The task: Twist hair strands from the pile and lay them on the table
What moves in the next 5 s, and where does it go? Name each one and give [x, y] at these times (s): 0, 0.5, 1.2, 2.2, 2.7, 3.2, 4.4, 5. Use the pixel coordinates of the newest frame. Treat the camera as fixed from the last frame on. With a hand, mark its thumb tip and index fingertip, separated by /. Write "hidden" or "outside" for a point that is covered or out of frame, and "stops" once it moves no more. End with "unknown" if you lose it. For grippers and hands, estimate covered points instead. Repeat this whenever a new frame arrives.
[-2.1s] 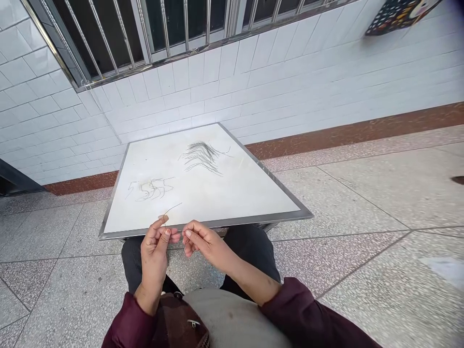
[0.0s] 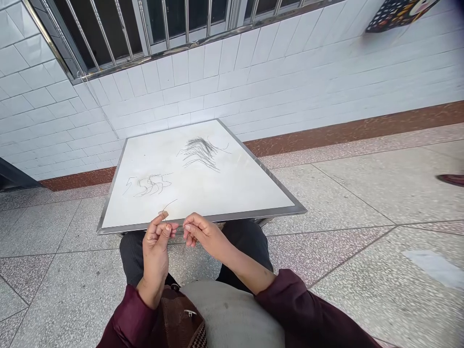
thin dark hair strand: [166, 211] [180, 228] [182, 228] [180, 229] [182, 230] [184, 228] [161, 216] [161, 216]
left hand: [169, 225]/[165, 213] [184, 233]/[174, 212] [186, 236]/[177, 215] [182, 236]/[174, 213] [188, 236]/[176, 216] [186, 235]/[178, 215] [168, 226]/[155, 209] [167, 225]/[151, 208]

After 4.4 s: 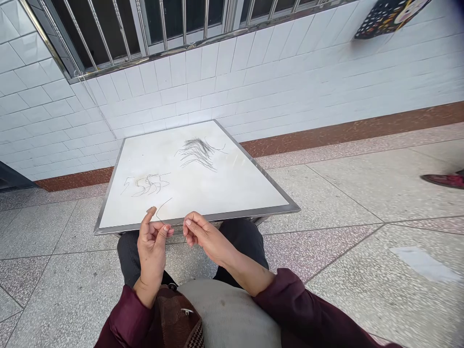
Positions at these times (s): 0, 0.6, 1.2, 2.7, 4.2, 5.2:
thin dark hair strand: [159, 215] [159, 215] [160, 216] [163, 217] [177, 211] [181, 194]
left hand: [165, 225]/[153, 208] [165, 224]/[149, 207] [166, 225]/[153, 208] [165, 227]/[151, 209] [177, 235]/[168, 214] [150, 218]/[149, 211]
right hand: [186, 219]/[187, 229] [183, 221]/[184, 235] [185, 222]/[183, 237] [185, 226]/[182, 237] [182, 201]/[180, 205] [183, 183]/[182, 185]

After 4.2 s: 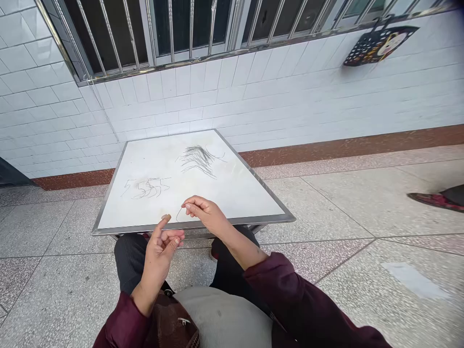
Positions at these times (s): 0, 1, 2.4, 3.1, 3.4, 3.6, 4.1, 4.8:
thin dark hair strand: [178, 213] [180, 198] hidden [161, 176] stops
left hand: [178, 236]/[169, 216] [150, 220]/[149, 213] [135, 210]/[132, 206] [135, 211]/[131, 208] stops
right hand: [185, 204]/[182, 208] [183, 188]/[182, 190] unknown

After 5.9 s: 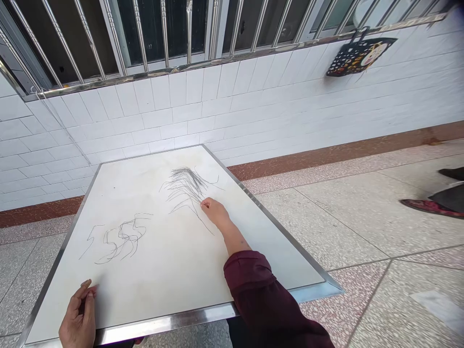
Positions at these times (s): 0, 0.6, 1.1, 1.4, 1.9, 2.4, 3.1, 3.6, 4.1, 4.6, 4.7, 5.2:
thin dark hair strand: [194, 210] [191, 212] [190, 211] [191, 214] [184, 222] outside outside outside outside outside outside outside
left hand: [90, 292]/[88, 283] [91, 292]/[89, 283] [90, 293]/[89, 285] [91, 292]/[89, 284] [90, 291]/[89, 281] outside/[141, 301] outside outside outside outside outside outside
right hand: [204, 206]/[203, 207] [194, 213]/[193, 216] [193, 213]/[192, 216] [193, 217]/[191, 218] [185, 226]/[177, 220] outside/[186, 328] unknown

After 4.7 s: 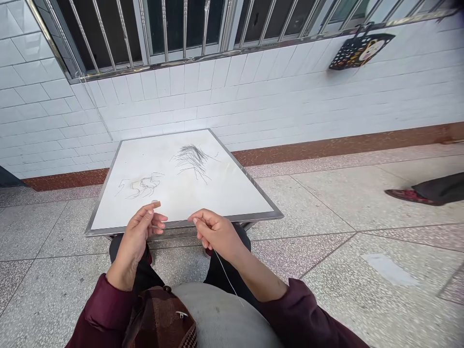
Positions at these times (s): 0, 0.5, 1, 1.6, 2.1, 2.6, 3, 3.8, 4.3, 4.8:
thin dark hair strand: [194, 220] [192, 224] [191, 226] [186, 226] [188, 220] [179, 225] [180, 222] [177, 221] [182, 217] [181, 217]
left hand: [155, 208]/[160, 204] [185, 223]/[186, 208] [184, 219]/[184, 208] [184, 221]/[184, 209] [176, 220]/[176, 202] [175, 217]/[176, 205] [178, 222]/[176, 208] [176, 220]/[174, 208] [180, 221]/[176, 207] [179, 212]/[175, 198]
right hand: [192, 219]/[189, 223] [191, 220]/[186, 226] [190, 225]/[186, 229] [189, 226]/[185, 231] [191, 221]/[186, 223] [182, 233]/[179, 235] [180, 232]/[175, 230] [178, 221]/[179, 225] [189, 213]/[182, 211] [187, 217]/[183, 221]

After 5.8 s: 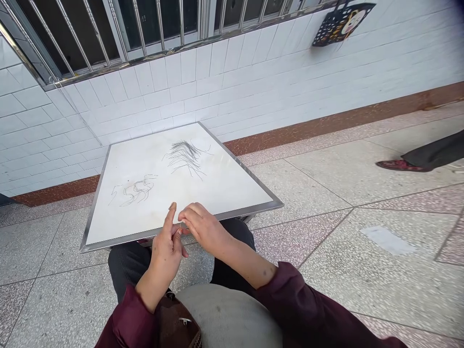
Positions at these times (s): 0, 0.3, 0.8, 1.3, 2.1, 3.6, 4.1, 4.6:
thin dark hair strand: [180, 225] [179, 220] [183, 223] [180, 225] [174, 239] [159, 230] stops
left hand: [179, 230]/[173, 205] [180, 233]/[173, 206] [182, 231]/[166, 206] [181, 230]/[169, 208] [174, 232]/[161, 206] [159, 226]/[149, 205] [158, 226]/[146, 205] [156, 226]/[145, 206]
right hand: [188, 219]/[179, 223] [187, 215]/[178, 218] [189, 207]/[182, 210] [184, 213]/[177, 215] [182, 211]/[175, 213] [164, 237]/[164, 236] stops

